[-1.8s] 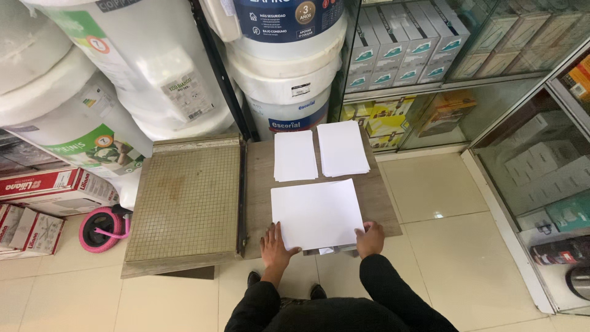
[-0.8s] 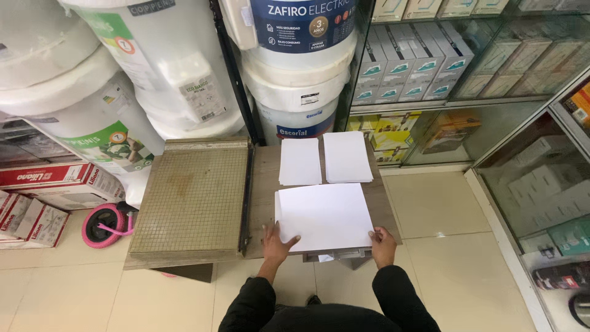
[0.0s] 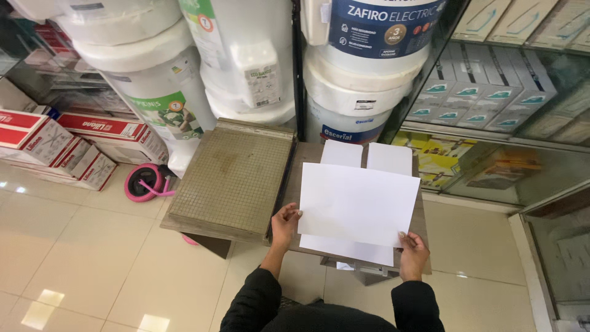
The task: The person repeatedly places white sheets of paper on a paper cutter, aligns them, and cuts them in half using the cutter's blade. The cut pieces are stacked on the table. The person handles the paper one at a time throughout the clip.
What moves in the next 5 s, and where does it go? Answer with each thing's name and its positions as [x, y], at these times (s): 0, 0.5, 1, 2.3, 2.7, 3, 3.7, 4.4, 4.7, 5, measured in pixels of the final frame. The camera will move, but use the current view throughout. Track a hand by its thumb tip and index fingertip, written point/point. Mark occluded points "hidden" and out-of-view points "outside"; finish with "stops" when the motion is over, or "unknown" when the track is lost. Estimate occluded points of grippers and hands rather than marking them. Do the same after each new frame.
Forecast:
white paper sheet: [358, 205] [312, 190] [239, 179] [223, 140] [208, 137] [206, 139] [210, 131] [228, 147] [237, 150] [238, 136]
left hand: [301, 210]/[297, 204] [259, 207]/[260, 203] [192, 198]/[194, 196] [184, 158]/[186, 157] [171, 153]/[173, 153] [168, 151]/[171, 150] [175, 145]/[178, 144] [192, 153]/[193, 154] [200, 156]/[200, 157] [212, 153]/[211, 155]
right hand: [400, 233]/[405, 231] [360, 214]/[365, 213] [289, 202]/[295, 202] [266, 166]/[272, 165] [253, 166]/[260, 167] [252, 172]/[260, 172] [257, 163]/[263, 163] [275, 168]/[279, 168] [285, 175]/[287, 175] [259, 160]/[260, 156]

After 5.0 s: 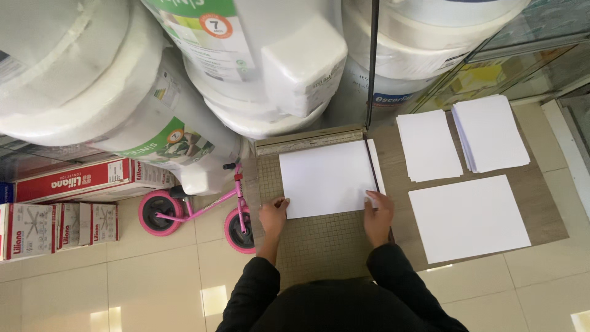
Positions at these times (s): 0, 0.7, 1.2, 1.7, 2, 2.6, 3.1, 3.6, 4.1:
white paper sheet: [330, 179] [356, 176] [362, 173] [363, 174] [367, 175] [373, 171] [370, 172] stops
left hand: [287, 199]/[284, 199] [310, 193]/[301, 187] [325, 202]/[318, 169] [325, 203]/[319, 168] [327, 205]/[321, 170] [332, 203]/[323, 168] stops
right hand: [368, 198]/[366, 191] [341, 204]/[342, 193] [342, 205]/[353, 190] [396, 201]/[413, 203] [407, 203]/[405, 207] [402, 195]/[405, 200] [398, 196]/[404, 198] [399, 197]/[406, 201] [402, 200]/[410, 204]

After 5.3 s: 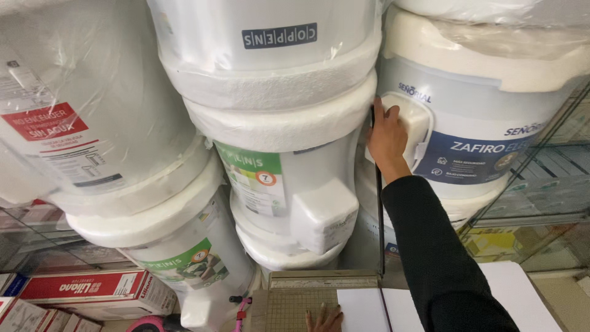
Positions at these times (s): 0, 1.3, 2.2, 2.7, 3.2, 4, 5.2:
white paper sheet: [383, 312] [394, 326] [371, 328] [366, 329] [363, 326] [364, 326] [435, 311]
white half sheet of paper: hidden hidden [414, 325] [414, 325] [414, 325] [414, 325] [405, 316]
paper cutter's black blade arm: [379, 184] outside outside [407, 290] [376, 190] [375, 200] [375, 200]
left hand: [344, 312]/[344, 309] outside/[343, 308] outside/[343, 311] outside/[340, 312] outside/[339, 309] outside/[341, 308] outside/[411, 330]
right hand: [373, 127]/[378, 98] outside outside [427, 280]/[438, 270] [371, 173]/[377, 162] [396, 325]/[404, 319] outside/[469, 329]

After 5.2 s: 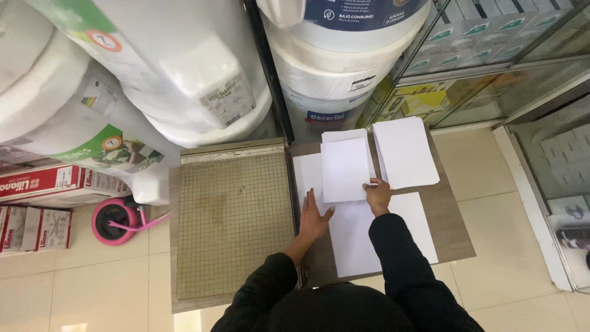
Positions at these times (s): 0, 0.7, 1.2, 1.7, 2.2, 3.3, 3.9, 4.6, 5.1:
white half sheet of paper: [308, 177] [323, 159] hidden hidden hidden hidden hidden hidden hidden
white paper sheet: [369, 236] [369, 236] [369, 236] [369, 236] [369, 236] [402, 261] [406, 265] [409, 267] [412, 273]
left hand: [334, 209]/[312, 187] [351, 181]/[330, 171] [353, 173]/[330, 166] [350, 185]/[326, 176] [335, 256]/[315, 232] [370, 280]/[344, 254] [353, 280]/[348, 287] [352, 287]/[353, 294] [352, 289]/[350, 290]
right hand: [363, 185]/[367, 180] [359, 189]/[370, 175] [359, 193]/[370, 178] [365, 197]/[372, 182] [406, 253]/[420, 245] [436, 265]/[441, 254] [440, 265]/[441, 271] [438, 265]/[440, 269] [443, 276]/[444, 275]

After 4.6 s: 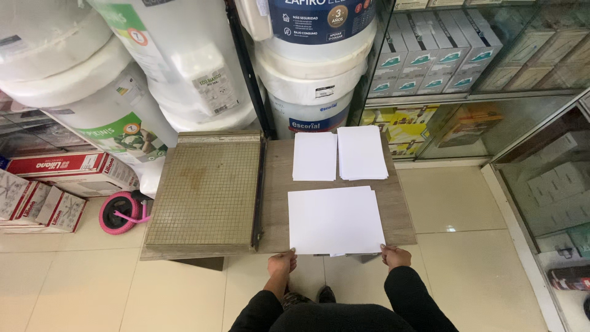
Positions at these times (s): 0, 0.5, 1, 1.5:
right hand: [381, 246]/[382, 249] [381, 253]/[383, 252] [385, 258]/[386, 252] [388, 258]/[392, 253]

